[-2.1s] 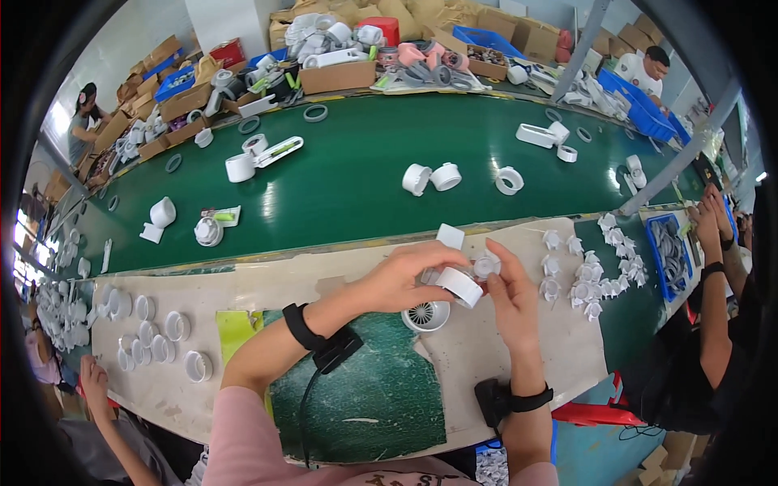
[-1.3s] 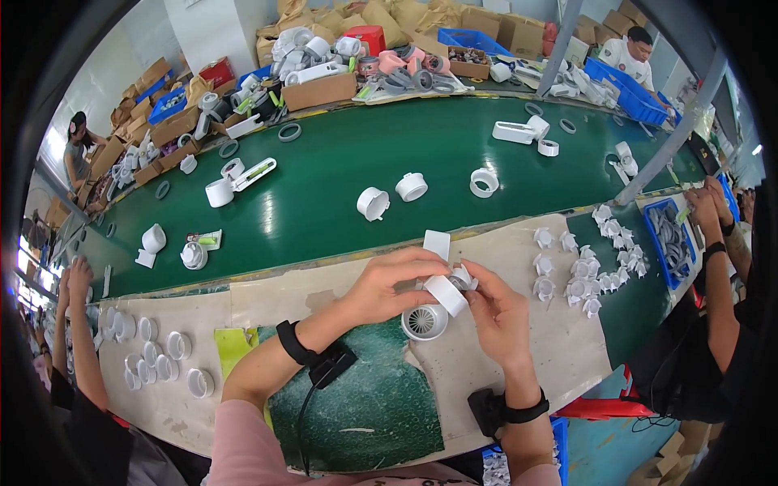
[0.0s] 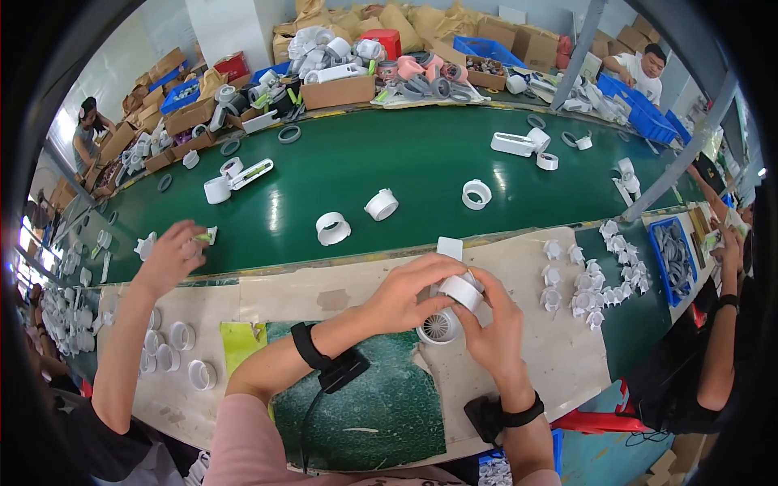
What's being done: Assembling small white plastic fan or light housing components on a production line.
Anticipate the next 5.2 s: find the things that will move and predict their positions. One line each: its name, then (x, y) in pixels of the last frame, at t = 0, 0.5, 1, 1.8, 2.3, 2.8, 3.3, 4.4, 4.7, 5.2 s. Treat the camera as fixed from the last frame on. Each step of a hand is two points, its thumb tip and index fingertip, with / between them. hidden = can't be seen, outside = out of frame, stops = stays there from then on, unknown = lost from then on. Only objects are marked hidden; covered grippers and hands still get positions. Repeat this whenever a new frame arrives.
white motor ring housing: (461, 292) (348, 146) (330, 144) stops
white handheld fan body: (439, 315) (378, 164) (361, 136) stops
white motor ring housing: (547, 162) (547, 162) (547, 162) (547, 162) (547, 182) (549, 242) (546, 271) (535, 274) (533, 285) (522, 289)
small white fan impeller: (551, 299) (551, 299) (535, 285) (542, 277) (517, 273) (513, 271) (499, 277) (503, 276) hidden hidden
white handheld fan body: (521, 143) (521, 143) (521, 143) (521, 143) (521, 143) (510, 218) (495, 242) stops
left hand: (446, 301)/(461, 272) (377, 192)/(357, 164) (425, 259)/(431, 257) (526, 187)/(529, 156) (513, 194)/(520, 176) (493, 254)/(492, 218) (487, 282)/(494, 242) (486, 293)/(505, 256) (481, 300)/(507, 270) (481, 301)/(509, 277)
right hand: (460, 306)/(477, 270) (539, 280)/(565, 261) (530, 295)/(539, 274) (529, 289)/(554, 262) (504, 288)/(526, 257) (499, 280)/(515, 255) (490, 287)/(502, 262) (491, 291)/(507, 258) (485, 281)/(495, 263) (486, 280)/(491, 269)

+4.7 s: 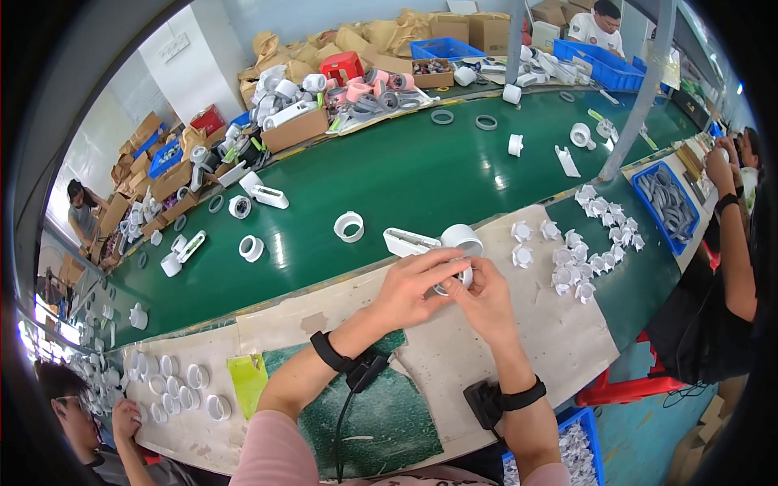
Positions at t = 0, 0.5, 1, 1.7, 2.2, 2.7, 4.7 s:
white motor ring housing: (455, 278) (451, 284) (391, 213) (316, 163) stops
white handheld fan body: (436, 244) (436, 244) (405, 201) (321, 181) stops
left hand: (449, 298)/(464, 264) (450, 299)/(469, 271) (403, 232)/(395, 196) (445, 266)/(450, 263) stops
right hand: (448, 279)/(459, 260) (451, 278)/(459, 266) (457, 271)/(473, 250) (450, 289)/(450, 281) stops

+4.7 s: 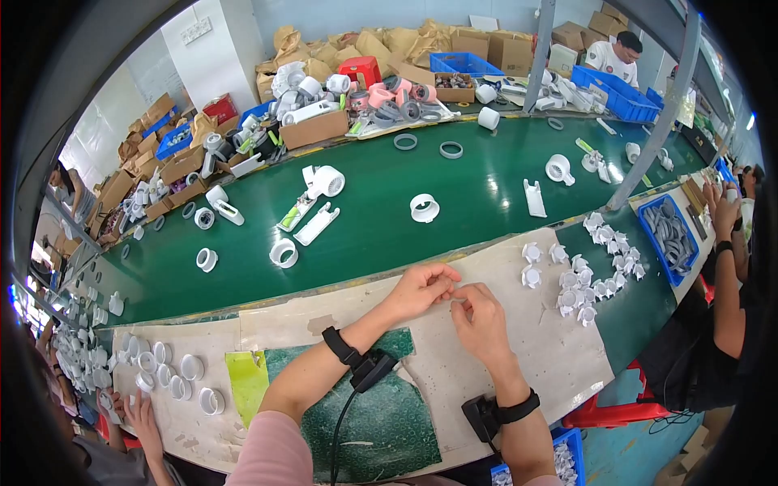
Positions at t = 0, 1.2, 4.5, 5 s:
small white fan impeller: (531, 277) (531, 277) (491, 292) (487, 282)
right hand: (458, 305)/(459, 296) (460, 305)/(459, 296) (484, 297)/(495, 276) (480, 286)/(495, 269)

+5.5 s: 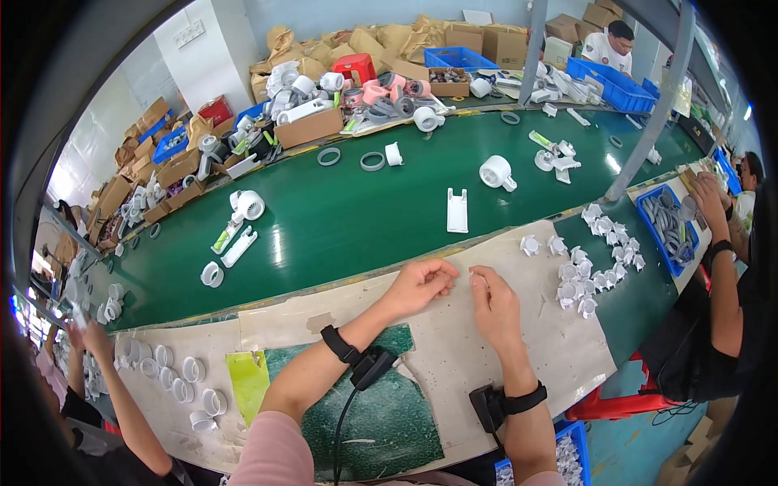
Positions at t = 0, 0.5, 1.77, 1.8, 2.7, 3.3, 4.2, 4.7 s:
small white fan impeller: (477, 277) (473, 286) (457, 301) stops
left hand: (449, 277)/(456, 277) (450, 276)/(458, 276) (483, 267)/(487, 260) (483, 269)/(487, 261) (483, 270)/(488, 266) (482, 270)/(484, 271) stops
right hand: (475, 280)/(477, 271) (464, 294)/(475, 274) (449, 309)/(460, 292) stops

